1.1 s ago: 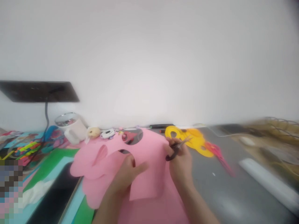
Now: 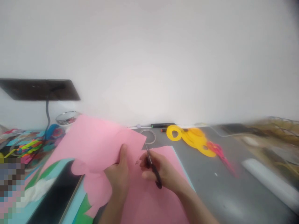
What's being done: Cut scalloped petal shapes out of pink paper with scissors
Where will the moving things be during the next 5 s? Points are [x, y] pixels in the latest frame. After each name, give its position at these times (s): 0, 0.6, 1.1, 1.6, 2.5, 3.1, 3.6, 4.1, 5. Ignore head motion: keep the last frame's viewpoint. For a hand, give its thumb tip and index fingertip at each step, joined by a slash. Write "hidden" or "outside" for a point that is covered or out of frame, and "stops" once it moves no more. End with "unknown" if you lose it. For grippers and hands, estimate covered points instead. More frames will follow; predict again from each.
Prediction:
pink paper sheet with curved cutouts: [103, 146] [111, 149] [113, 148] [116, 148] [119, 148] [122, 147] stops
left hand: [123, 144]/[120, 147] [127, 144]/[126, 148] [132, 146]/[127, 150] [135, 147]/[130, 151] [137, 147]/[130, 148] [137, 148]/[132, 152] [138, 147]/[131, 150] [137, 147]/[132, 149] unknown
right hand: [141, 176]/[141, 165] [143, 173]/[141, 169] [143, 176]/[144, 164] [146, 173]/[147, 163] [143, 170]/[153, 165] [143, 169]/[153, 163] [143, 168]/[154, 164] [152, 168]/[158, 165] [145, 168]/[152, 162]

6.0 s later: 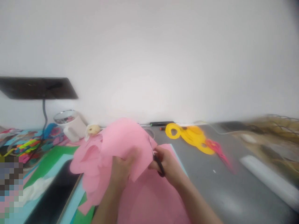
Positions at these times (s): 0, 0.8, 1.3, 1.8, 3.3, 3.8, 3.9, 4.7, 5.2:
pink paper sheet with curved cutouts: [124, 144] [131, 144] [133, 142] stops
left hand: [137, 147]/[132, 149] [135, 149]/[130, 146] [138, 151]/[123, 145] [139, 154]/[119, 148] [138, 151]/[136, 148] unknown
right hand: [149, 166]/[151, 160] [140, 161]/[145, 156] [142, 160]/[147, 153] [142, 159]/[147, 154] [142, 161]/[147, 148] [141, 158]/[148, 155] [142, 158]/[148, 155] [140, 161]/[147, 156] [141, 160]/[147, 149]

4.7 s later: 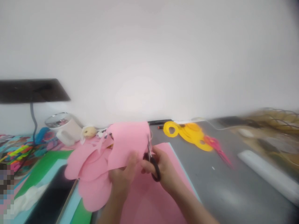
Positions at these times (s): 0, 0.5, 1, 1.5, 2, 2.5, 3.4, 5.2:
right hand: [137, 164]/[144, 158] [137, 163]/[144, 150] [138, 163]/[144, 152] [137, 164]/[143, 152] [138, 165]/[144, 148] [138, 165]/[144, 149] stops

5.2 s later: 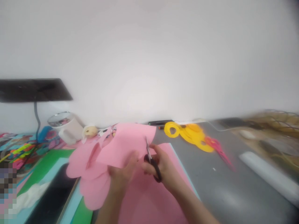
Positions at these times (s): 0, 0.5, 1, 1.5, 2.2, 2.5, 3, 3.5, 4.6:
pink paper sheet with curved cutouts: [128, 142] [128, 143] [130, 143] [131, 142] [130, 141] [131, 141] [131, 143] [133, 142] [136, 140]
left hand: [130, 152]/[129, 154] [130, 153]/[126, 149] [137, 153]/[134, 153] [137, 153]/[135, 151] [134, 151]/[131, 149] [134, 150]/[129, 148] [137, 152]/[134, 155] [137, 153]/[136, 151] [134, 150]/[131, 154]
right hand: [138, 167]/[143, 150] [136, 167]/[142, 151] [135, 169]/[143, 150] [135, 170]/[143, 151] [135, 167]/[143, 152] [135, 167]/[143, 152] [134, 171]/[148, 157] [136, 171]/[142, 157] [136, 170]/[147, 172]

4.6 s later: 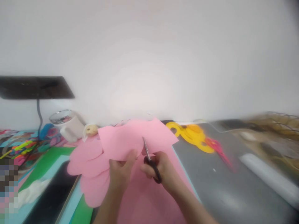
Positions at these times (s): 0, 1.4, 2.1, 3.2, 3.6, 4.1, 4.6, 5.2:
left hand: [135, 149]/[132, 152] [140, 151]/[134, 143] [140, 150]/[135, 145] [140, 150]/[139, 149] [139, 150]/[138, 148] [138, 150]/[138, 150] [136, 150]/[133, 147] [138, 150]/[133, 149]
right hand: [137, 169]/[148, 171] [137, 168]/[144, 163] [138, 170]/[142, 164] [137, 168]/[147, 166] [138, 167]/[147, 167] [138, 167]/[146, 167] [137, 171]/[148, 167] [137, 169]/[149, 167]

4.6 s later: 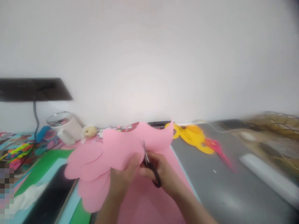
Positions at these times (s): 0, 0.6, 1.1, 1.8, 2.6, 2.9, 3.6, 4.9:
left hand: [135, 152]/[132, 149] [137, 152]/[132, 151] [135, 151]/[133, 150] [136, 153]/[134, 153] [134, 152]/[128, 155] [135, 152]/[128, 156] [135, 152]/[130, 154] [136, 152]/[127, 152]
right hand: [136, 174]/[147, 170] [136, 172]/[148, 170] [137, 172]/[145, 171] [136, 172]/[148, 169] [137, 170]/[140, 167] [135, 173]/[141, 170] [135, 172]/[144, 169] [135, 171]/[145, 168]

